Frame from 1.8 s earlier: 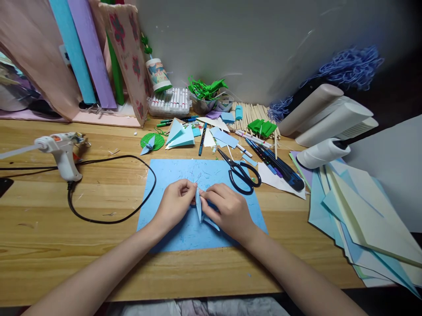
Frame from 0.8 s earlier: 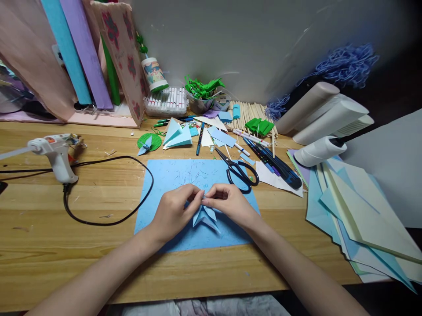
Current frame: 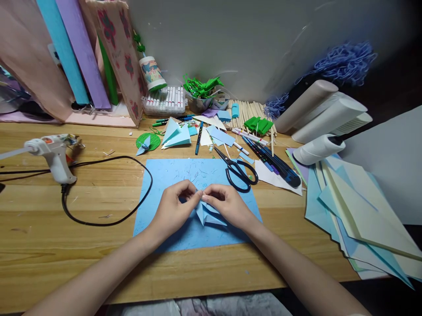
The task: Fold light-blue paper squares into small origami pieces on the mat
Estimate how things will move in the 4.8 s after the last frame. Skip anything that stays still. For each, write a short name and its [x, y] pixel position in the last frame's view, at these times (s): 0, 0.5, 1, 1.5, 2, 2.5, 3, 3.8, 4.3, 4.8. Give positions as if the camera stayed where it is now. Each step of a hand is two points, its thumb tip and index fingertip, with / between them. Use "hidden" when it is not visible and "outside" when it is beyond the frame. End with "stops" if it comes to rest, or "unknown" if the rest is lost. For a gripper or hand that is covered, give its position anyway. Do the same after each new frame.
light-blue folded origami paper: [206, 213] [196, 195] [203, 208] [200, 211] [206, 212] [209, 212] [208, 215] stops
left hand: [202, 193]/[199, 200] [190, 178]/[187, 181] [203, 193]/[200, 195] [196, 197]/[194, 202] [203, 192]/[201, 193] [206, 193]/[202, 198] [205, 192]/[203, 194] [203, 196]/[201, 198] [207, 196]/[204, 199] [205, 193]/[205, 195]
right hand: [200, 196]/[201, 202] [205, 191]/[207, 190] [205, 192]/[209, 192] [201, 192]/[204, 197] [204, 190]/[207, 195] [203, 190]/[205, 196] [205, 191]/[208, 196] [202, 194]/[202, 194] stops

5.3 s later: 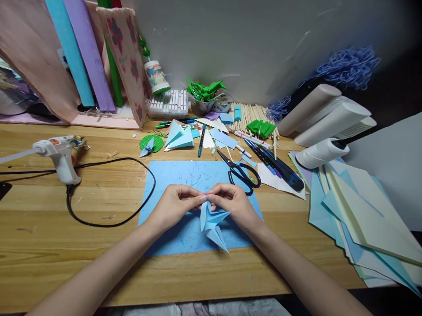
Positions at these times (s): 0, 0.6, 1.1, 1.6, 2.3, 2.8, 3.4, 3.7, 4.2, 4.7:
left hand: [210, 199]/[208, 200] [209, 194]/[210, 196] [210, 198]/[208, 201] [208, 196]/[208, 199] [208, 203]/[206, 202] [212, 208]/[208, 207] [212, 212]/[208, 212] [209, 204]/[202, 191] [209, 210]/[207, 196] [205, 200]/[205, 189]

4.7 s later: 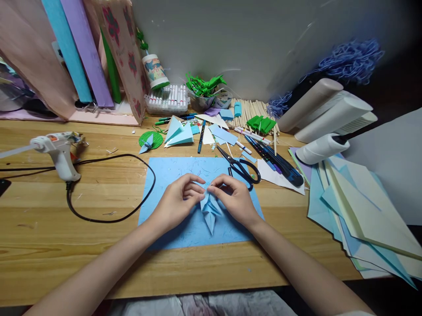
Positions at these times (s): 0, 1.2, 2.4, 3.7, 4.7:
light-blue folded origami paper: [210, 208] [197, 207] [200, 189] stops
left hand: [205, 195]/[205, 185] [204, 190]/[204, 181] [200, 177]/[196, 185] [209, 195]/[205, 182] [200, 180]/[196, 192]
right hand: [209, 187]/[212, 190] [207, 194]/[207, 196] [204, 210]/[208, 185] [207, 185]/[206, 188] [197, 201]/[205, 207]

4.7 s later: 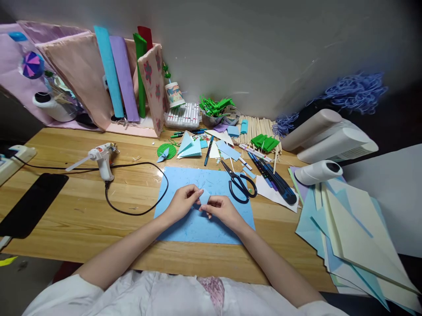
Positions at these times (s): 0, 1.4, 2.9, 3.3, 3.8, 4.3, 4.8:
left hand: [204, 190]/[201, 199] [203, 198]/[210, 183] [207, 198]/[207, 187] [203, 191]/[202, 192] [206, 195]/[203, 198] [202, 185]/[206, 192] [204, 189]/[208, 188]
right hand: [201, 207]/[206, 212] [205, 205]/[206, 210] [204, 206]/[206, 208] [202, 204]/[202, 206] [205, 201]/[204, 209] [211, 198]/[209, 198] [205, 211]/[200, 201]

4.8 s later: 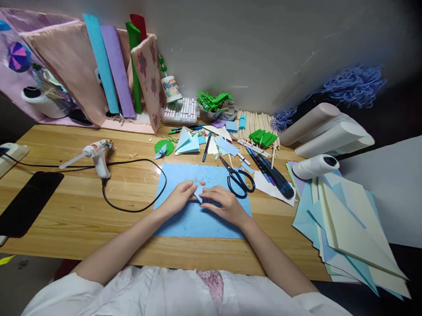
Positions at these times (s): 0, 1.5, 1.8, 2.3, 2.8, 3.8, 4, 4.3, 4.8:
left hand: [202, 185]/[207, 184] [210, 199]/[212, 198] [205, 189]/[210, 196] [203, 187]/[205, 196] [208, 196]/[205, 197] stops
right hand: [203, 207]/[199, 197] [211, 189]/[211, 191] [211, 190]/[211, 192] [208, 191]/[210, 191] [209, 192]/[211, 189] [209, 193]/[205, 193] stops

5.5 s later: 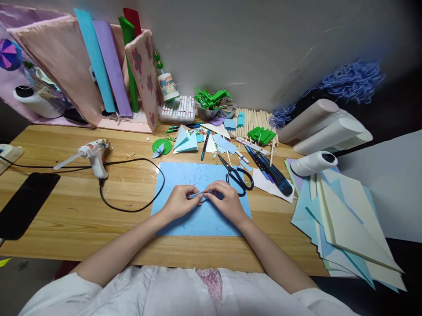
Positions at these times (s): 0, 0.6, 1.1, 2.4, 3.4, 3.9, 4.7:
light-blue folded origami paper: [200, 196] [200, 195] [200, 193] [204, 191] [201, 191] [200, 193] [202, 183]
left hand: [203, 195]/[203, 200] [204, 193]/[202, 198] [206, 191]/[204, 193] [204, 190]/[205, 193] [201, 189]/[199, 183] stops
right hand: [206, 193]/[204, 193] [208, 194]/[204, 195] [207, 191]/[206, 191] [209, 189]/[209, 193] [210, 197]/[203, 195] [206, 194]/[203, 193] [210, 185]/[212, 180]

